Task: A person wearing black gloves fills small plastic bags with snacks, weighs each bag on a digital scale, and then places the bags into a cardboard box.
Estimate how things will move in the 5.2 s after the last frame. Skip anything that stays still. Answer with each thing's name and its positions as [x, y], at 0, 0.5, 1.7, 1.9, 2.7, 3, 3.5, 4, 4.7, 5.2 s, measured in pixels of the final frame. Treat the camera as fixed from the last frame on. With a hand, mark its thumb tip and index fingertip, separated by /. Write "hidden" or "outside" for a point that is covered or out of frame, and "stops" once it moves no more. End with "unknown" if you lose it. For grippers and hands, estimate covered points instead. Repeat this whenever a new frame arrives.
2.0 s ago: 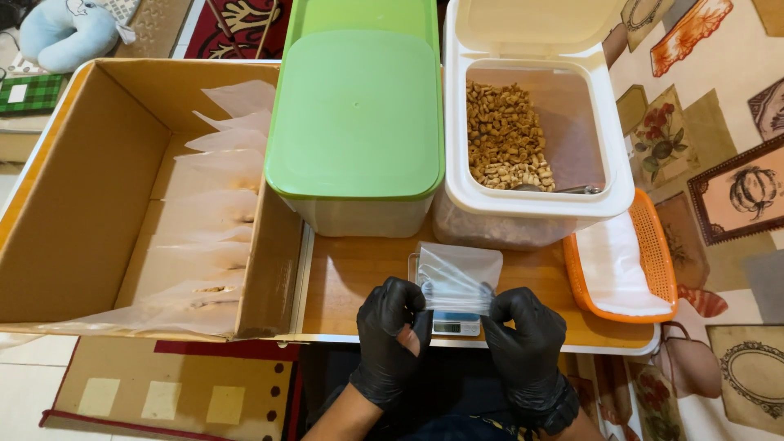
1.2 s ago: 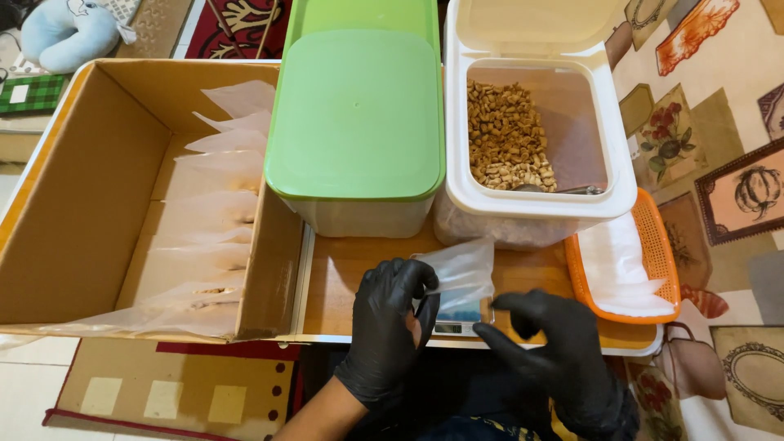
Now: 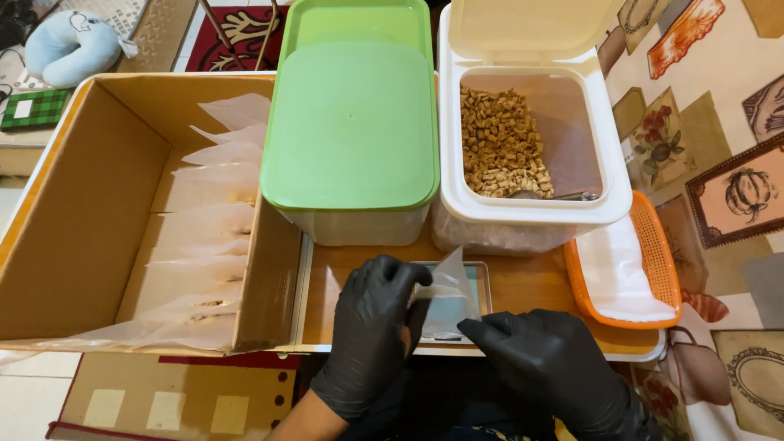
clear plastic bag: [446, 294] [446, 295] [446, 304] [445, 306] [459, 293] [462, 309] [461, 296] [468, 273] [477, 258] [470, 264]
metal scoop: [534, 195] [534, 195] [534, 195] [534, 195] [534, 195] [534, 195] [525, 193] [528, 156] [486, 186] [493, 185]
left hand: [427, 295]/[426, 284] [428, 292]/[427, 291] [424, 305]/[437, 289] [421, 292]/[431, 283] [453, 347]/[418, 254] [466, 332]/[443, 259] [476, 325]/[454, 255] [484, 302]/[470, 237] [489, 283]/[483, 222] [482, 292]/[475, 226]
right hand: [496, 339]/[463, 324] [477, 350]/[460, 331] [480, 352]/[470, 332] [473, 359]/[457, 332] [489, 359]/[479, 331] [491, 373]/[482, 328] [534, 198]/[538, 174] [520, 173]/[564, 163] [497, 189]/[515, 183] [497, 168]/[511, 174]

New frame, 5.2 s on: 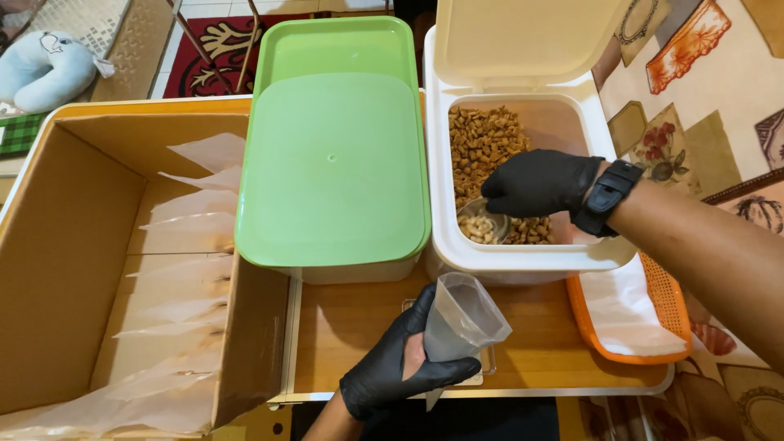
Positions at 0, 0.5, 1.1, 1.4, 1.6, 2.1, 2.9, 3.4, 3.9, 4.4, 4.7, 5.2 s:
clear plastic bag: [461, 326] [453, 334] [450, 345] [452, 355] [456, 357] [472, 373] [464, 378] [434, 387] [431, 336] [422, 348] [420, 346] [422, 330]
metal scoop: [483, 222] [497, 201] [503, 198] [507, 198] [508, 215] [497, 278] [493, 312] [464, 321] [472, 262] [493, 294] [504, 297] [500, 329]
left hand: [474, 362]/[464, 280] [471, 371]/[461, 289] [462, 375]/[463, 304] [446, 378]/[480, 332] [439, 375]/[489, 340] [443, 371]/[488, 343] [432, 352]/[511, 354] [387, 323]/[488, 318] [384, 333]/[431, 305] [395, 339]/[419, 321] [395, 339]/[413, 321] [371, 322]/[410, 311]
right hand: [486, 206]/[501, 209] [509, 171]/[517, 179] [511, 161]/[527, 181] [514, 161]/[522, 175] [517, 176]/[509, 178] [496, 244]/[509, 247] [499, 286]/[532, 286] [489, 350]/[492, 339] [483, 316]/[468, 291] [478, 329]/[462, 291] [482, 339]/[463, 279] [495, 346]/[470, 318]

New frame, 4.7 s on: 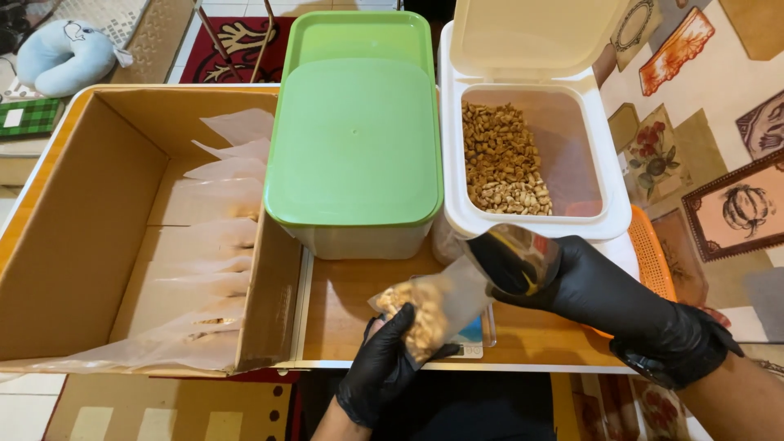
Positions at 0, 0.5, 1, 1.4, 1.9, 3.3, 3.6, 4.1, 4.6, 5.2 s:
clear plastic bag: [432, 307] [433, 298] [436, 295] [423, 292] [448, 296] [429, 290] [436, 286] [452, 291] [442, 292] [422, 290]
metal scoop: [513, 258] [509, 288] [530, 269] [525, 140] [483, 186] [517, 174] [520, 211] [508, 249] [507, 251] [540, 187]
left hand: [408, 304]/[423, 292] [386, 289]/[422, 280] [389, 295]/[419, 283] [369, 294]/[400, 282] [385, 288]/[418, 281] [378, 301]/[405, 282] [384, 297]/[413, 278] [407, 298]/[428, 278] [401, 304]/[430, 278] [379, 305]/[409, 279]
right hand: [492, 293]/[476, 243] [505, 300]/[481, 279] [520, 296]/[498, 252] [549, 149]/[572, 149] [507, 178]/[520, 176] [533, 145]/[549, 161] [537, 176]/[553, 186] [524, 221]/[562, 241] [537, 215]/[584, 242] [583, 180]/[581, 184]

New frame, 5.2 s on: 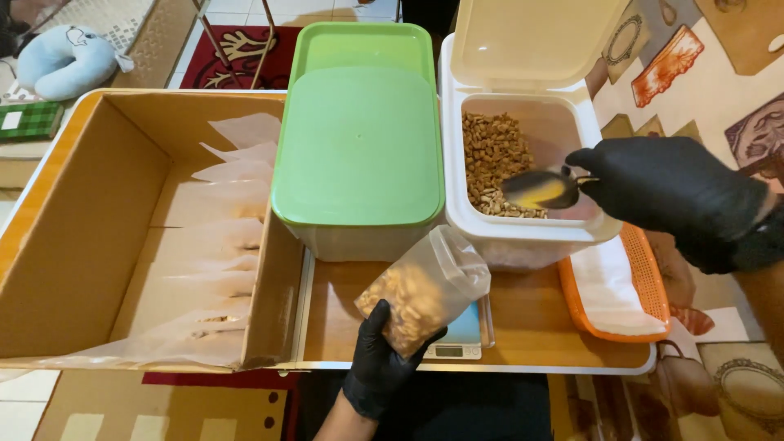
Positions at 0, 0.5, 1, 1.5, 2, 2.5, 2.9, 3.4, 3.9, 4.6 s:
clear plastic bag: [425, 289] [422, 295] [434, 300] [448, 313] [456, 314] [465, 320] [477, 321] [493, 327] [494, 319] [478, 309]
metal scoop: [540, 190] [530, 215] hidden hidden hidden hidden hidden hidden hidden hidden
left hand: [384, 303]/[412, 279] [383, 308]/[410, 285] [395, 307]/[421, 285] [413, 320]/[426, 293] [404, 306]/[426, 283] [395, 297]/[422, 276] [404, 295]/[430, 289] [432, 328]/[442, 308] [440, 338]/[419, 278] [410, 300]/[405, 284]
right hand: [582, 183]/[580, 187] [578, 208]/[562, 211] [520, 321]/[489, 280] [524, 351]/[510, 320] [506, 301]/[485, 304] [503, 296]/[489, 299] [526, 297]/[499, 296] [542, 297]/[526, 290] [548, 295]/[527, 287] [501, 283]/[490, 278]

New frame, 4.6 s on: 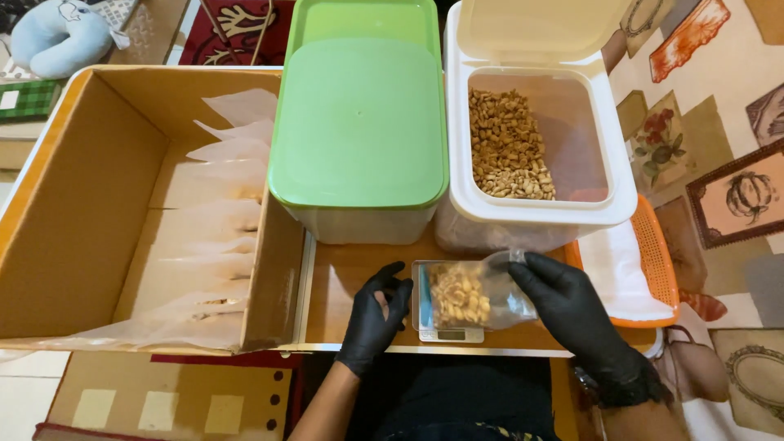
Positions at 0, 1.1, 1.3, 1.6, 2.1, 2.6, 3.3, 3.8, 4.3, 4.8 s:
clear plastic bag: [480, 294] [476, 293] [476, 293] [476, 293] [476, 293] [476, 295] [458, 294] [452, 305] [473, 284] [530, 307]
left hand: [411, 284]/[406, 268] [397, 285]/[392, 259] [398, 287]/[397, 265] [404, 288]/[405, 269] [406, 292]/[406, 270] [411, 293]/[411, 274] [470, 330]/[429, 271] [459, 334]/[464, 290] [483, 326]/[489, 286] [501, 304]/[522, 265]
right hand: [505, 267]/[493, 262] [551, 276]/[547, 274] [547, 281]/[540, 272] [543, 284]/[538, 264] [539, 286]/[526, 281] [520, 290]/[522, 303] [463, 287]/[476, 304] [489, 304]/[479, 271] [486, 325]/[486, 271] [531, 327]/[524, 294]

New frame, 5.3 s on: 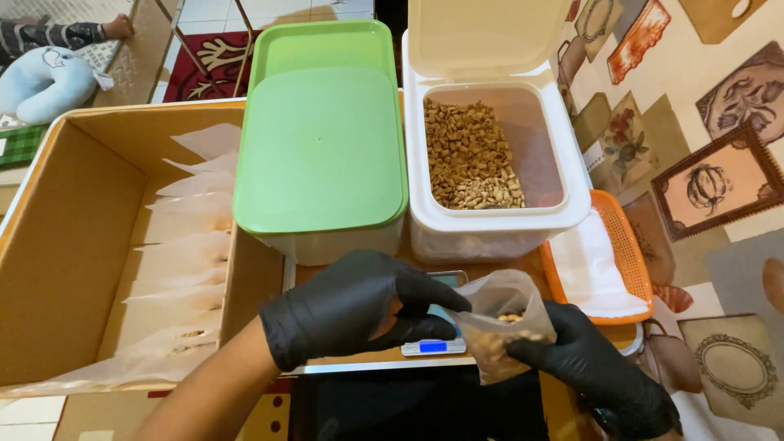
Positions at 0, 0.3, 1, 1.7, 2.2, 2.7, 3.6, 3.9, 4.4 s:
clear plastic bag: [502, 325] [488, 330] [508, 306] [533, 204] [543, 192] stops
left hand: [449, 327]/[455, 313] [431, 337]/[441, 318] [475, 257]/[496, 198] [529, 264]/[506, 208] [532, 218]/[539, 179] [532, 210]/[504, 178] [531, 207]/[495, 175] [535, 207]/[529, 171] [533, 207]/[498, 164]
right hand: [508, 341]/[497, 318] [499, 351]/[488, 324] [513, 322]/[502, 301] [535, 211]/[538, 173] [544, 185]/[559, 150] [542, 181]/[563, 151] [546, 182]/[560, 155] [545, 181]/[557, 161] [545, 182]/[550, 166]

